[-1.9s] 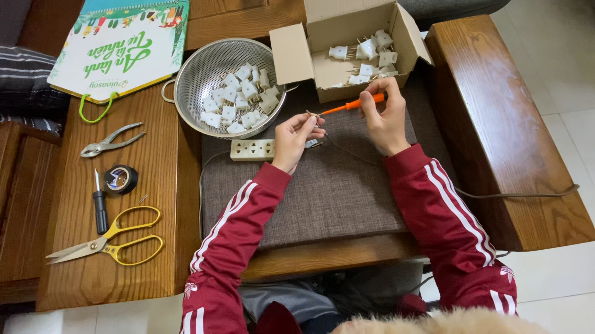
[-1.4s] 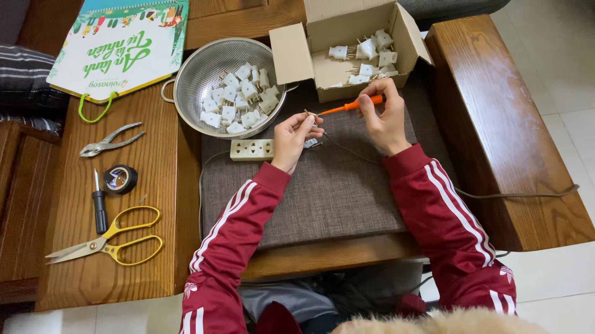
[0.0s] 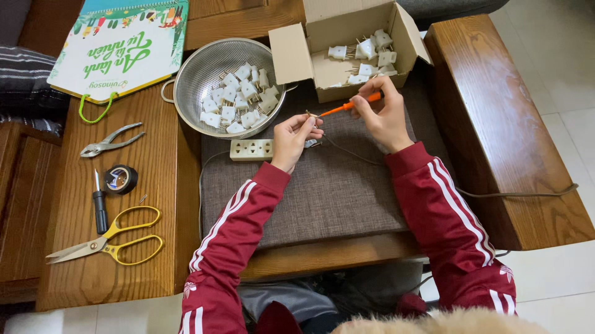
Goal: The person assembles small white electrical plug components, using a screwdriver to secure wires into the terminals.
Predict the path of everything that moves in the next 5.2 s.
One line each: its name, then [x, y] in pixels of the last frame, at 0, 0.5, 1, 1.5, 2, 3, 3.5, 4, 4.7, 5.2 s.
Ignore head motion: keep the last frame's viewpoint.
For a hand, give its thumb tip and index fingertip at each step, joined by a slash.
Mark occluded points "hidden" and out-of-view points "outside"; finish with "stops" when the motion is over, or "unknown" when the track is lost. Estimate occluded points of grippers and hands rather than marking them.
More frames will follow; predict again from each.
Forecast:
right hand: [355, 95]/[362, 90] [356, 96]/[362, 90] [359, 99]/[365, 91] [356, 100]/[361, 98] [360, 97]/[364, 95] [356, 99]/[362, 96] [356, 100]/[360, 101] stops

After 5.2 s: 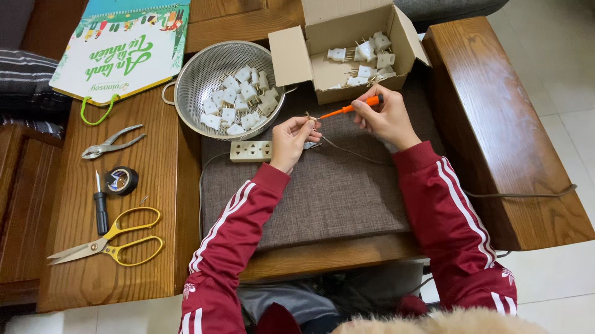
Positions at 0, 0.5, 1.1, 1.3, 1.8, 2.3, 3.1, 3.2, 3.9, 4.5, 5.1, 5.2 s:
orange screwdriver: [351, 108] [352, 108] [353, 107] [352, 106] [347, 100] [345, 112] [337, 109] stops
left hand: [313, 121]/[315, 119] [314, 121]/[316, 119] [313, 120]/[315, 118] [312, 119]/[315, 116] [310, 117]/[314, 115] [312, 117]/[315, 115] [324, 128]/[327, 123] [323, 127]/[327, 122] [325, 126]/[328, 122] [309, 117]/[312, 118] [320, 124]/[320, 120] [320, 125]/[320, 121]
right hand: [353, 104]/[357, 104] [353, 104]/[357, 104] [353, 102]/[357, 104] [353, 100]/[355, 102] [355, 97]/[353, 94] [352, 114]/[354, 107] [329, 131]/[324, 125] [330, 130]/[327, 126] [337, 113]/[334, 114] [338, 110]/[335, 112] [329, 145]/[326, 141] [330, 146]/[327, 141]

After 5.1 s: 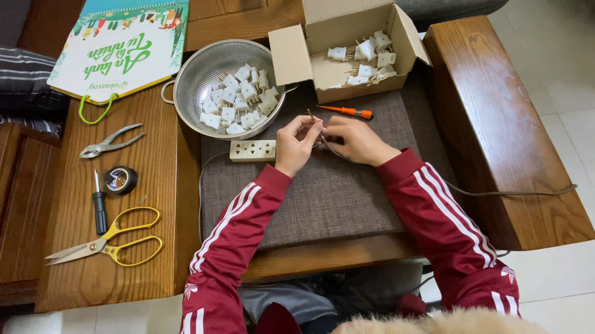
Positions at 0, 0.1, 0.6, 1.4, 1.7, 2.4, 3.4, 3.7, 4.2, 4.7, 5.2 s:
right hand: [329, 145]/[326, 140] [330, 146]/[327, 141] [327, 149]/[331, 146] [331, 120]/[329, 120] [328, 124]/[326, 124] stops

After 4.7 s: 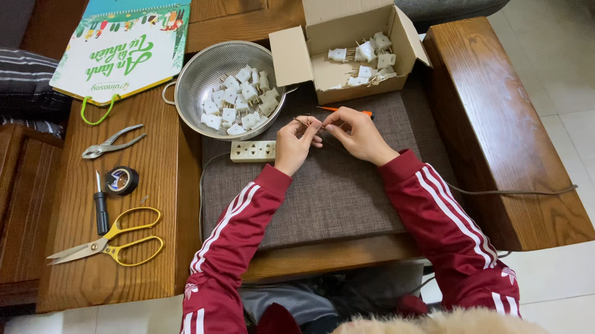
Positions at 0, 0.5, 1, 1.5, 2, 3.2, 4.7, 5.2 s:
left hand: [319, 122]/[321, 123] [320, 124]/[322, 120] [321, 124]/[322, 120] [320, 124]/[323, 119] [320, 124]/[323, 119] [320, 123]/[322, 117] [322, 127]/[327, 121] [317, 121]/[323, 108]
right hand: [329, 126]/[325, 124] [328, 129]/[327, 125] [329, 126]/[327, 122] [328, 128]/[325, 123] [329, 127]/[326, 124] [333, 125]/[329, 121] [328, 124]/[323, 119] [335, 117]/[334, 112]

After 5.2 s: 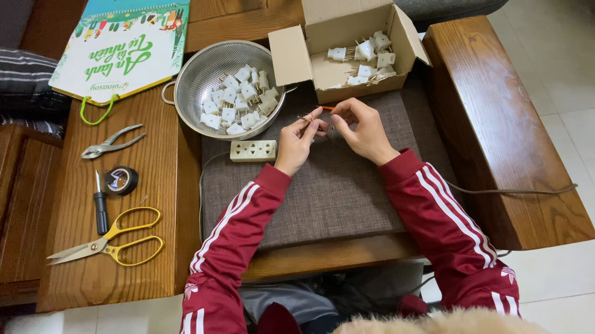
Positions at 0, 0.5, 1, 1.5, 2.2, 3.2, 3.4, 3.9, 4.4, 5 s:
grey electrical cord: [469, 192] [467, 183] [464, 176] [463, 176] [463, 178] [463, 181] stops
small white plug piece with metal pin: [310, 118] [308, 124] [318, 119] [322, 119] [323, 120] [322, 119] [319, 118] [311, 117] stops
left hand: [317, 121]/[322, 108] [306, 114]/[312, 108] [314, 120]/[317, 116] [319, 123]/[320, 119] [320, 124]/[320, 118] [323, 125]/[321, 120] [321, 124]/[320, 117] [317, 120]/[316, 115] stops

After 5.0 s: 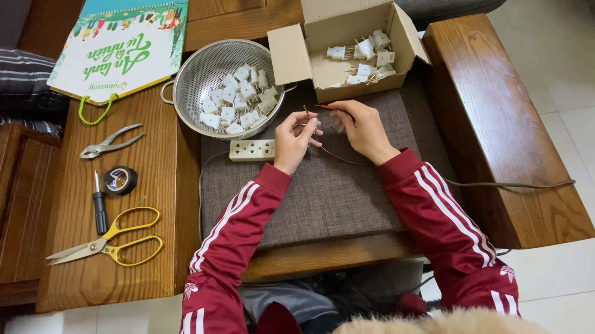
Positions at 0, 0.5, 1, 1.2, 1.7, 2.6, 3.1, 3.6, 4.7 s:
left hand: [316, 120]/[315, 114] [317, 120]/[316, 115] [319, 122]/[320, 117] [321, 123]/[322, 117] [322, 124]/[323, 118] [321, 124]/[323, 119] stops
right hand: [337, 111]/[329, 107] [340, 108]/[336, 106] [341, 105]/[337, 102] [337, 110]/[334, 105] [336, 111]/[332, 106] [332, 116]/[327, 112] [332, 116]/[325, 116] [333, 118]/[325, 120] [332, 117]/[324, 114]

